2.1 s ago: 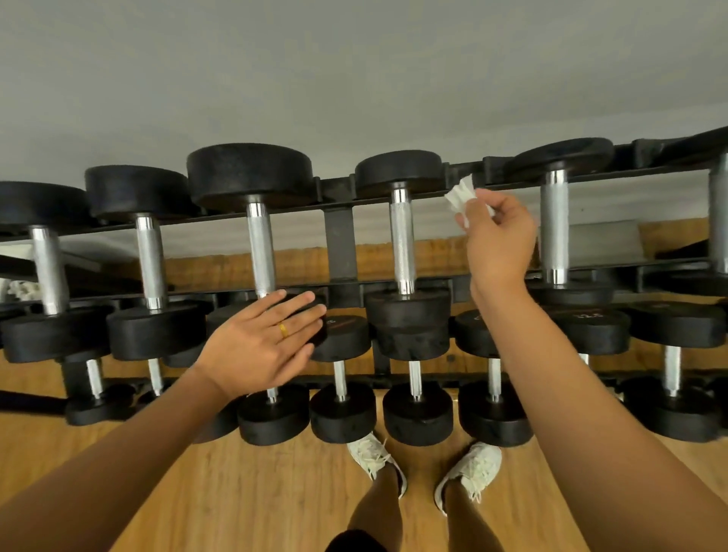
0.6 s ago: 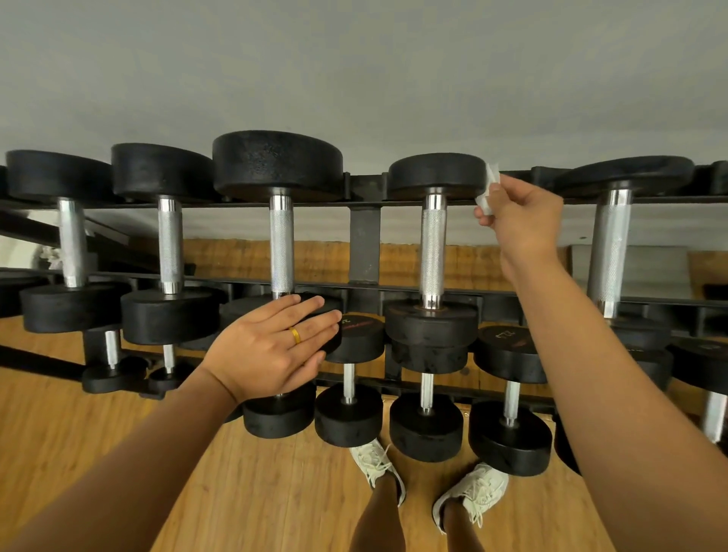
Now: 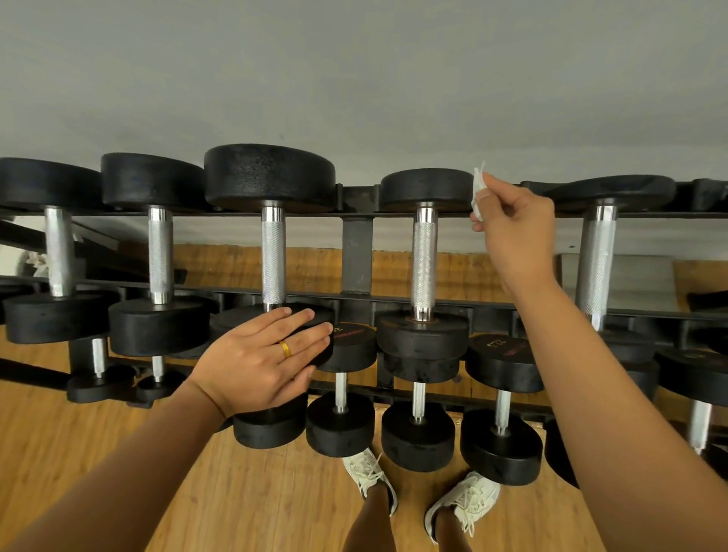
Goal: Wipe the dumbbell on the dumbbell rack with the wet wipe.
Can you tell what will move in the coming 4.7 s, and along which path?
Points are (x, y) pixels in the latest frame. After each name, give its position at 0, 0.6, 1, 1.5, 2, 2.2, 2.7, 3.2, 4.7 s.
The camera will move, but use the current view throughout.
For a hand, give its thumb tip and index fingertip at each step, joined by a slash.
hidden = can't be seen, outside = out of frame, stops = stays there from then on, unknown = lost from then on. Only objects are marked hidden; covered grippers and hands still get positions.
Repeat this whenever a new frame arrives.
white wet wipe: (478, 190) (478, 187) (451, 175) (419, 175) (394, 180) (372, 202) (377, 197) (373, 203) (475, 212)
right hand: (480, 191)/(483, 174) (484, 182)/(483, 168) (465, 181)/(458, 169) (439, 181)/(426, 172) (404, 179)/(391, 179) (367, 192)/(363, 198) (370, 196)/(363, 207) (379, 194)/(370, 195) (480, 199)/(477, 187)

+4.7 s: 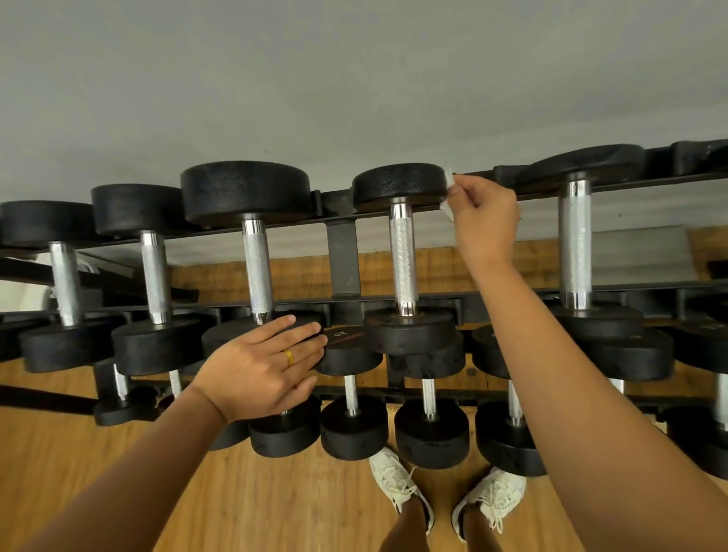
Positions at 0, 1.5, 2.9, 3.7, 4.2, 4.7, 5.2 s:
white wet wipe: (448, 203) (418, 237) (423, 296) (412, 221) (407, 246) (413, 260) (415, 276)
right hand: (451, 189)/(448, 177) (420, 234)/(419, 214) (420, 294)/(420, 276) (413, 215)/(413, 204) (410, 240)/(409, 229) (415, 253)/(411, 246) (416, 272)/(415, 268)

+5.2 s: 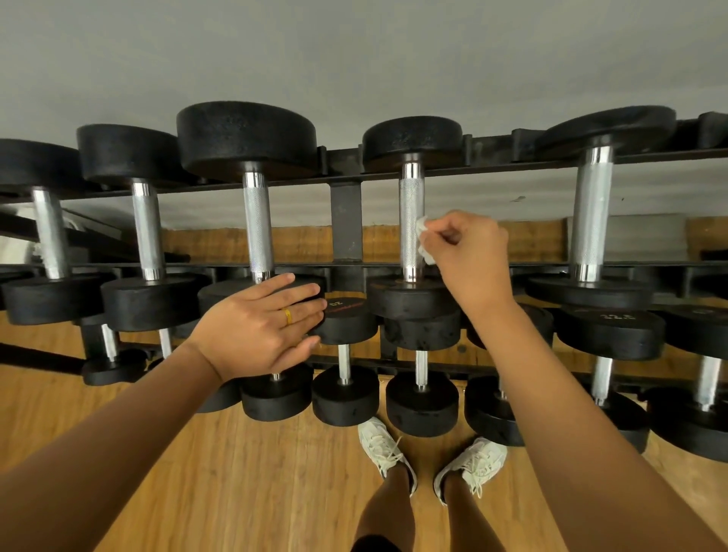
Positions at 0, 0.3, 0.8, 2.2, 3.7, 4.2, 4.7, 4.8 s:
white wet wipe: (424, 240) (427, 247) (432, 255) (424, 248) (427, 225) (418, 244) (414, 271) (410, 268)
left hand: (318, 329)/(319, 305) (318, 330)/(319, 304) (317, 330)/(319, 304) (317, 330)/(318, 308) (315, 332)/(316, 311) (317, 330)/(316, 309) (312, 349)/(317, 307) (312, 346)/(317, 307)
right hand: (426, 236)/(424, 232) (427, 245)/(424, 237) (428, 252)/(427, 237) (423, 240)/(422, 232) (410, 217)/(412, 203) (412, 234)/(411, 224) (413, 265)/(413, 258) (412, 264)/(411, 258)

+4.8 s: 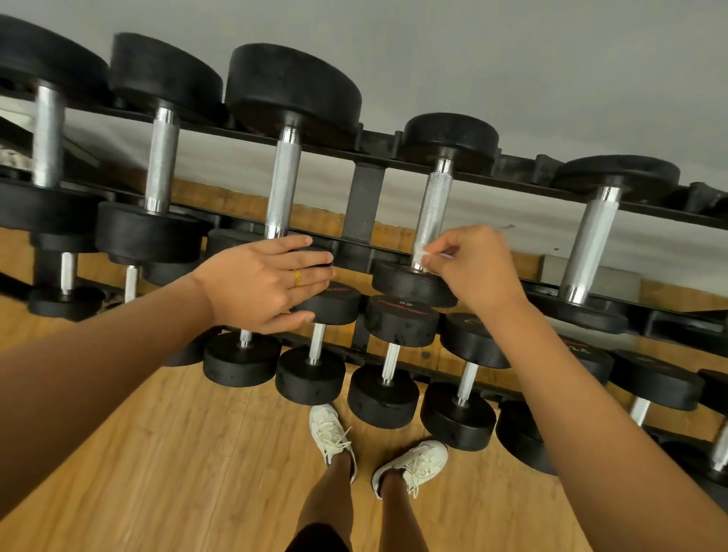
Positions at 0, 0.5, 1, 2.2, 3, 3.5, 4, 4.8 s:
white wet wipe: (423, 255) (453, 183) (432, 195) (412, 188) (414, 190) (404, 205) (402, 247) (395, 243)
left hand: (316, 308)/(325, 273) (319, 302)/(325, 274) (317, 301)/(323, 274) (319, 299)/(326, 275) (318, 293)/(322, 273) stops
right hand: (427, 252)/(426, 247) (453, 174)/(453, 164) (431, 193)/(433, 179) (457, 208)/(416, 187) (460, 231)/(414, 189) (451, 224)/(406, 191) (460, 266)/(403, 246) (463, 258)/(400, 238)

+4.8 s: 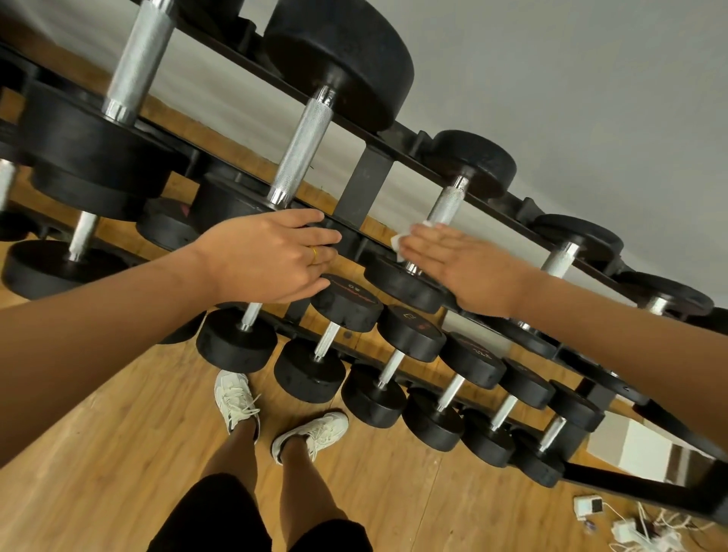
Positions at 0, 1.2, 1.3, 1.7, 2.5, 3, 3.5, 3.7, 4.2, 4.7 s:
white wet wipe: (398, 244) (475, 239) (491, 278) (453, 307) (442, 312) (440, 315) (452, 299) (444, 308) (455, 296) (448, 296)
right hand: (456, 274)/(405, 240) (481, 256)/(479, 239) (488, 292)/(487, 280) (454, 314)/(447, 310) (452, 311)/(455, 299) (453, 311)/(453, 298) (463, 297)/(465, 288) (449, 307)/(455, 295) (457, 299)/(463, 287) (447, 301)/(454, 288)

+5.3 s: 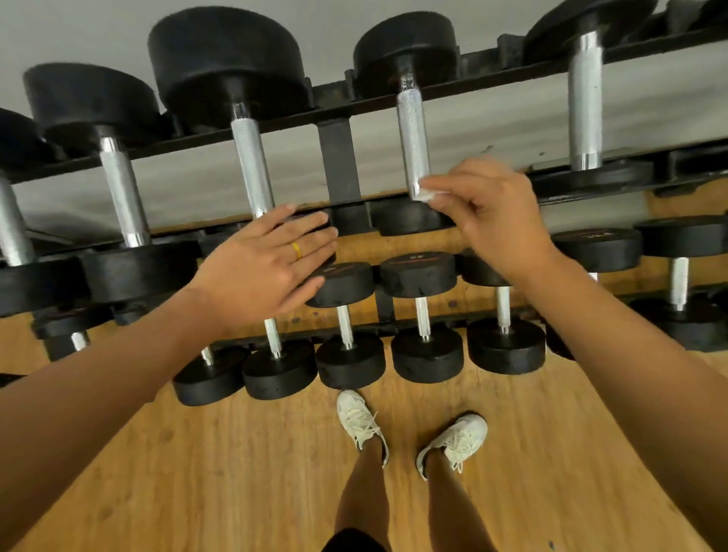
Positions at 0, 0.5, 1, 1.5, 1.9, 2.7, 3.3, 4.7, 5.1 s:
white wet wipe: (423, 192) (374, 218) (373, 223) (387, 218) (419, 210) hidden hidden (453, 213) (537, 171)
left hand: (322, 268)/(327, 234) (325, 261)/(326, 233) (324, 261)/(324, 235) (324, 262)/(324, 236) (325, 263)/(325, 233) (323, 260)/(324, 236) (324, 260)/(324, 236) (321, 261)/(328, 238) (397, 217)/(391, 186)
right hand: (432, 196)/(421, 180) (377, 208)/(365, 205) (380, 220)/(370, 217) (410, 240)/(388, 218) (424, 265)/(408, 216) (391, 263)/(354, 228) (369, 249)/(350, 219) (461, 235)/(465, 187) (551, 183)/(545, 146)

